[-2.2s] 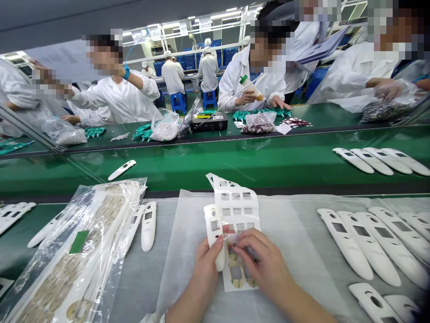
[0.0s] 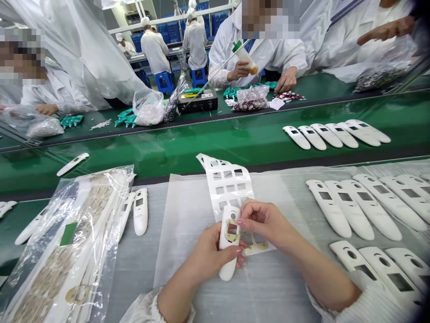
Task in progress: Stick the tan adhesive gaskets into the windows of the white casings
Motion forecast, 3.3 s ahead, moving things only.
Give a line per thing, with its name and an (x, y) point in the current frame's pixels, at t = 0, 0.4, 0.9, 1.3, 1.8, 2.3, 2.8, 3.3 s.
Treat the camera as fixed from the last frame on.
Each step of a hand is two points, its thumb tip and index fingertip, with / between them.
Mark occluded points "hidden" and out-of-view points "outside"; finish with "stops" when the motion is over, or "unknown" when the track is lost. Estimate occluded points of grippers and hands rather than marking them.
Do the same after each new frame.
left hand: (248, 249)/(241, 233) (247, 249)/(240, 232) (247, 248)/(240, 232) (246, 248)/(240, 232) (246, 247)/(239, 231) (245, 247)/(239, 230) (246, 247)/(240, 230) (244, 240)/(240, 230)

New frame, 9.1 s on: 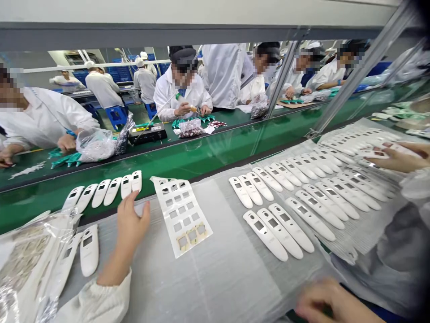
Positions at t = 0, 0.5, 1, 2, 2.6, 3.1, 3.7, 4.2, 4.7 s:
white gasket backing sheet: (182, 214) (185, 216) (191, 215) (184, 203) (185, 203) (183, 204) (178, 204) (177, 202) (165, 196)
white plastic casing: (265, 234) (264, 233) (257, 238) (178, 230) (178, 231) (177, 231) (175, 230) (158, 231) (174, 233)
tan adhesive gasket: (202, 231) (206, 234) (219, 239) (211, 224) (211, 224) (211, 225) (210, 226) (198, 226) (184, 227)
left hand: (147, 202)/(137, 191) (184, 227)/(185, 215) (195, 244)/(195, 231) (180, 226)/(185, 224) (177, 225)/(184, 223) (177, 224)/(183, 223) (174, 221)/(180, 225) (162, 224)/(168, 229) (181, 234)/(183, 229)

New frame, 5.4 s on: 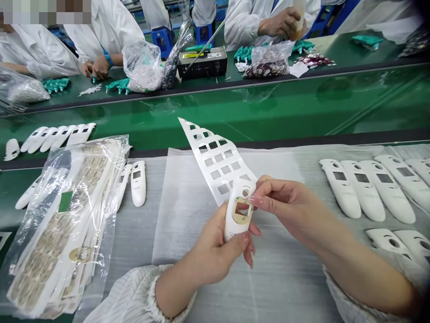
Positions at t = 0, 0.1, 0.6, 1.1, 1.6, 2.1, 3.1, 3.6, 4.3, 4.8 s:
white gasket backing sheet: (216, 161) (215, 162) (205, 164) (197, 170) (192, 172) (192, 172) (192, 172) (192, 172) (192, 172) (196, 175)
white plastic casing: (239, 218) (238, 217) (235, 216) (234, 215) (235, 215) (236, 213) (238, 214) (243, 215) (266, 100) (266, 100)
left hand: (256, 233)/(251, 212) (256, 233)/(250, 212) (254, 233)/(251, 213) (254, 233)/(251, 213) (254, 231)/(252, 213) (253, 234)/(252, 211) (248, 221)/(251, 209) (245, 217)/(249, 216) (203, 185)/(181, 171) (210, 199)/(213, 198)
right hand: (252, 197)/(256, 207) (251, 197)/(256, 206) (251, 198)/(256, 206) (249, 198)/(254, 206) (250, 198)/(255, 205) (250, 198)/(255, 206) (247, 198)/(253, 205) (243, 201)/(249, 196) (268, 160)/(260, 159) (331, 176)/(338, 178)

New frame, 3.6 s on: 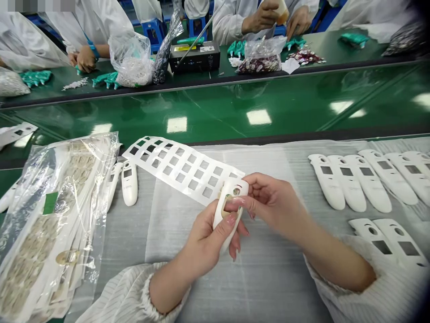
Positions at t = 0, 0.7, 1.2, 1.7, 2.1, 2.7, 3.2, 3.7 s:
white gasket backing sheet: (183, 168) (183, 168) (187, 173) (203, 182) (201, 188) (218, 191) (208, 188) (221, 186)
white plastic casing: (229, 212) (250, 93) stops
white plastic casing: (327, 180) (327, 180) (334, 181) (235, 256) (228, 267) stops
left hand: (236, 212)/(240, 211) (196, 182)/(173, 169) (203, 195)/(205, 195) (222, 200)/(228, 199) (236, 226)/(231, 207) (241, 219)/(239, 215) (235, 221)/(239, 225) (249, 236)/(238, 225)
right hand: (233, 197)/(240, 192) (259, 156)/(252, 155) (318, 171)/(324, 172) (228, 211)/(227, 213) (245, 217)/(239, 191) (251, 211)/(248, 205) (250, 219)/(248, 216) (250, 234)/(244, 240)

